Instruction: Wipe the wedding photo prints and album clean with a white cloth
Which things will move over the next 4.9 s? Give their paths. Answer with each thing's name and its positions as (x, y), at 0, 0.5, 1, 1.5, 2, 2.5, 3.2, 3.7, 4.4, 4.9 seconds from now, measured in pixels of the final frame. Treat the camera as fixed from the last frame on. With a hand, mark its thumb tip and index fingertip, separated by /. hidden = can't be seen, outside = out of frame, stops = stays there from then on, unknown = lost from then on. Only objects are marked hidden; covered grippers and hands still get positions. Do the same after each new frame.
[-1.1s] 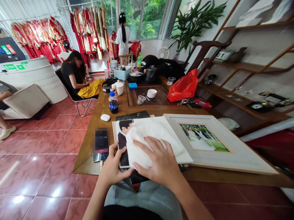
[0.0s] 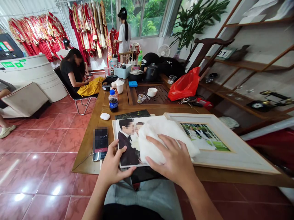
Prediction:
white cloth: (164, 139) (158, 141) (172, 140) (155, 142) (153, 142) (151, 144) (161, 142) (176, 140) (171, 139) (154, 136)
left hand: (133, 167)/(127, 148) (132, 166)/(129, 148) (133, 166)/(129, 144) (132, 166)/(129, 144) (124, 152)/(129, 145) (129, 143)/(133, 130) (129, 146)/(133, 131) stops
right hand: (149, 154)/(147, 138) (143, 158)/(141, 141) (156, 154)/(155, 138) (140, 159)/(138, 141) (136, 160)/(134, 142) (138, 161)/(136, 142) (145, 158)/(143, 141) (160, 151)/(159, 135) (155, 148)/(154, 132) (138, 150)/(136, 132)

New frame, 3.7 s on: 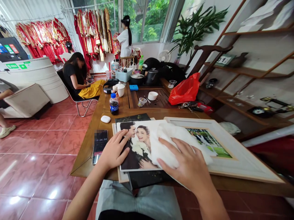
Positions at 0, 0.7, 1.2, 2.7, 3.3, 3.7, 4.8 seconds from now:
white cloth: (177, 145) (172, 144) (154, 140) (159, 135) (172, 139) (155, 142) (178, 147)
right hand: (161, 155)/(160, 140) (155, 152)/(155, 136) (138, 154)/(136, 136) (145, 149)/(143, 130) (153, 148)/(154, 130) (142, 163)/(139, 140) (160, 156)/(162, 137)

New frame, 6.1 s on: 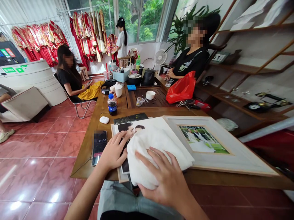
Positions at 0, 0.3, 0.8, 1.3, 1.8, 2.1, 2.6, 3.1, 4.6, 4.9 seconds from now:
white cloth: (156, 156) (182, 151) (155, 147) (168, 144) (158, 142) (162, 137) (164, 137) (239, 134) hidden (230, 149)
wedding portrait print with yellow stand: (150, 144) (149, 144) (149, 144) (149, 144) (149, 144) (149, 144) (149, 144) (151, 144) (194, 129) (165, 115)
left hand: (126, 150)/(131, 136) (126, 150)/(131, 136) (126, 150)/(132, 135) (127, 150)/(132, 136) (127, 150)/(132, 135) (127, 151)/(133, 136) (127, 150)/(132, 136) (127, 149)/(132, 135) (119, 131)/(129, 119) (122, 114)/(123, 103)
right hand: (141, 178)/(136, 154) (165, 160)/(165, 143) (139, 163)/(137, 142) (151, 149)/(152, 132) (144, 149)/(143, 133) (146, 142)/(148, 126) (149, 142)/(148, 126) (217, 141)/(241, 122) unknown

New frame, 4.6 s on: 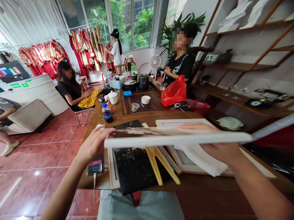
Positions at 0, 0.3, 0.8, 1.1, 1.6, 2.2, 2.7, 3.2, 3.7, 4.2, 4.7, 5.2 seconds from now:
white cloth: hidden (199, 154) (199, 154) (199, 154) (199, 154) (199, 150) (148, 166) (140, 161) (140, 150) (139, 141) (143, 151) (140, 144)
wedding portrait print with yellow stand: (170, 136) (148, 123) (143, 154) (141, 156) (139, 156) (137, 156) (134, 157) (133, 157) (136, 156) (139, 156) stops
left hand: (107, 140)/(114, 129) (107, 125)/(110, 114) (110, 152)/(112, 147) (112, 157)/(113, 154) (109, 156)/(110, 152) (121, 179)/(129, 168) (121, 183)/(130, 171) (120, 165)/(127, 158) (128, 157)/(125, 143) (132, 159)/(125, 142) stops

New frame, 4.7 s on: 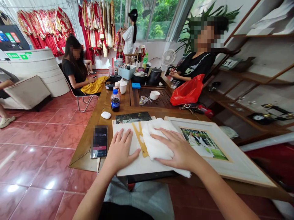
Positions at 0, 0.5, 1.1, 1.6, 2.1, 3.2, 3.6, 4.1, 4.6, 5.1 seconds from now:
white cloth: (161, 142) (158, 135) (165, 149) (162, 143) (153, 130) (156, 131) (164, 150) (158, 129) (168, 153) (156, 128)
right hand: (155, 156)/(150, 136) (152, 149)/(148, 131) (162, 166)/(154, 144) (156, 157)/(151, 135) (144, 139)/(140, 124) (148, 140)/(143, 126) (167, 170)/(151, 148) (152, 137)/(148, 124) (169, 170)/(157, 149) (144, 132)/(143, 121)

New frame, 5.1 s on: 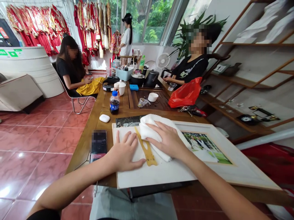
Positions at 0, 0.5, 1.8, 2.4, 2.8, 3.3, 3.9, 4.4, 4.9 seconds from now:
white cloth: (160, 133) (162, 149) (175, 161) (159, 135) (158, 141) (166, 163) (160, 134) (171, 155) (160, 137)
left hand: (146, 162)/(140, 140) (146, 161)/(139, 139) (140, 152)/(139, 140) (140, 153)/(140, 140) (141, 153)/(139, 141) (141, 152)/(140, 139) (140, 152)/(140, 139) (137, 148)/(134, 137) (131, 145)/(131, 133)
right hand: (147, 138)/(146, 125) (162, 172)/(147, 150) (178, 181)/(162, 158) (148, 142)/(144, 128) (152, 159)/(143, 141) (174, 194)/(150, 170) (150, 141)/(147, 127) (169, 172)/(159, 151) (150, 145)/(147, 131)

